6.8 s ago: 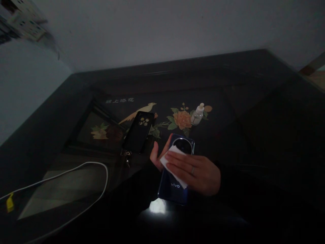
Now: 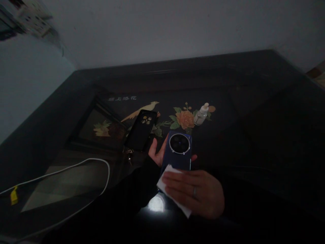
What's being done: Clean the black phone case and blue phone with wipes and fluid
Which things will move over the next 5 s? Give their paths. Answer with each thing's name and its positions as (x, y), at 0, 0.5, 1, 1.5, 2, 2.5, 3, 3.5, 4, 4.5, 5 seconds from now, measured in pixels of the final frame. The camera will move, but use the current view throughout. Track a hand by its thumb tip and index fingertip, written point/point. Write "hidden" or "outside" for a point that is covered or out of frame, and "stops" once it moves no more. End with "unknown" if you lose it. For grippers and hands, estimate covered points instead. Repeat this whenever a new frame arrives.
blue smartphone: (176, 161) (176, 161) (174, 160) (178, 173) (177, 176) (173, 168) (178, 175) (178, 176) (178, 175) (176, 172) (173, 169)
white wipe: (174, 188) (175, 202) (176, 206) (184, 153) (186, 148) (193, 149) (184, 157) (188, 147) (181, 165) (190, 142) (184, 156)
left hand: (157, 139)/(173, 135) (156, 140)/(173, 134) (155, 139)/(171, 133) (161, 143)/(178, 139) (159, 143)/(178, 139) (153, 142)/(173, 135) (159, 145)/(179, 140) stops
right hand: (179, 202)/(167, 192) (178, 207)/(168, 200) (180, 205)/(169, 199) (186, 171)/(174, 156) (189, 167)/(179, 150) (196, 167)/(185, 152) (189, 171)/(177, 158) (189, 165)/(178, 152) (187, 172)/(175, 160) (189, 162)/(178, 150) (188, 169)/(176, 155)

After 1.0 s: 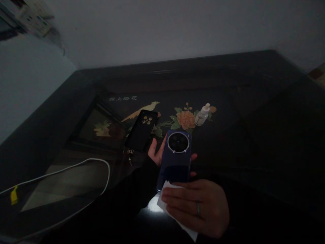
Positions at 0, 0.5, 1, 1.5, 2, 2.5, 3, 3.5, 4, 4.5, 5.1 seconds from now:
blue smartphone: (175, 161) (178, 174) (178, 176) (173, 169) (179, 176) (179, 176) (178, 175) (176, 173) (173, 170) (171, 168) (178, 175)
white wipe: (176, 207) (184, 153) (187, 149) (194, 150) (185, 158) (189, 147) (181, 165) (190, 143) (184, 157) (185, 156) (184, 145)
left hand: (156, 139)/(171, 133) (161, 144)/(179, 139) (159, 144)/(178, 139) (154, 142)/(173, 135) (160, 145)/(179, 140) stops
right hand: (180, 206)/(169, 200) (186, 172)/(175, 157) (190, 168)/(179, 151) (197, 168)/(185, 153) (189, 172)/(177, 159) (189, 166)/(179, 153) (188, 173)/(176, 161) (189, 163)/(179, 150) (188, 170)/(176, 156) (190, 171)/(177, 157) (186, 158)/(175, 145)

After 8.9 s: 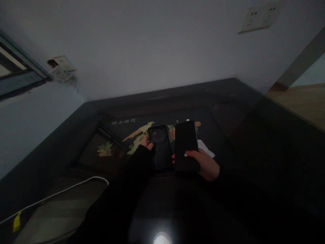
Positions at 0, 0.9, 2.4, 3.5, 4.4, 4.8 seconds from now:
blue smartphone: (186, 146) (179, 147) (174, 157) (164, 152) (171, 169) (174, 167)
black phone case: hidden (168, 152) (174, 158) (164, 152) (171, 169) (174, 168)
right hand: (184, 151)/(178, 157) (183, 151)/(183, 133) (179, 155)/(179, 135) (174, 168)/(174, 168) (182, 147)/(176, 144) (183, 143)/(177, 139)

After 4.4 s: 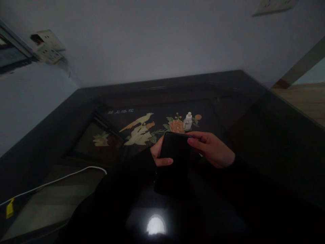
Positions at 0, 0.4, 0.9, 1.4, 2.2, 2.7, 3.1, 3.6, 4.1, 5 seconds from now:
blue smartphone: (173, 163) (175, 161) (167, 145) (171, 141) (172, 139) stops
white wipe: (200, 138) (200, 138) (200, 138) (200, 138) (200, 138) (196, 141) (189, 141) (190, 141) (190, 138) (190, 138)
black phone case: (173, 163) (175, 162) (167, 145) (171, 141) (172, 140) stops
left hand: (175, 161)/(177, 136) (175, 156)/(174, 134) (166, 135)/(160, 125) (169, 133)/(164, 126) (168, 132)/(160, 123) (161, 134)/(162, 126) (162, 136)/(163, 126) (162, 135)/(163, 125) (162, 135)/(163, 125) (126, 121)/(124, 117)
right hand: (186, 140)/(178, 136) (187, 135)/(180, 131) (176, 162)/(178, 138) (179, 153)/(180, 134) (191, 141)/(185, 132) (199, 147)/(191, 139) (189, 148)/(185, 138) (188, 148)/(185, 137) (191, 139)/(188, 130) (237, 113)/(230, 116)

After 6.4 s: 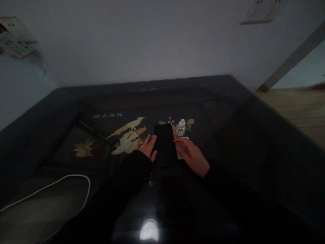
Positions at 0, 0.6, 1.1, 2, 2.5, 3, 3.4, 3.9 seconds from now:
blue smartphone: (166, 144) (166, 144) (166, 144) (166, 144) (166, 144) (166, 145) (161, 145) (163, 174)
black phone case: (166, 145) (166, 145) (166, 145) (166, 145) (166, 145) (166, 145) (161, 146) (163, 175)
left hand: (154, 150)/(155, 136) (154, 151)/(152, 136) (153, 150)/(153, 137) (152, 151)/(153, 137) (153, 151)/(153, 137) (161, 147)/(156, 138) (154, 147)/(147, 136) (148, 165)/(157, 156)
right hand: (179, 149)/(174, 141) (178, 150)/(173, 141) (178, 150)/(173, 141) (176, 152)/(171, 141) (180, 153)/(174, 140) (182, 156)/(175, 147) (187, 155)/(180, 146) (186, 154)/(180, 148)

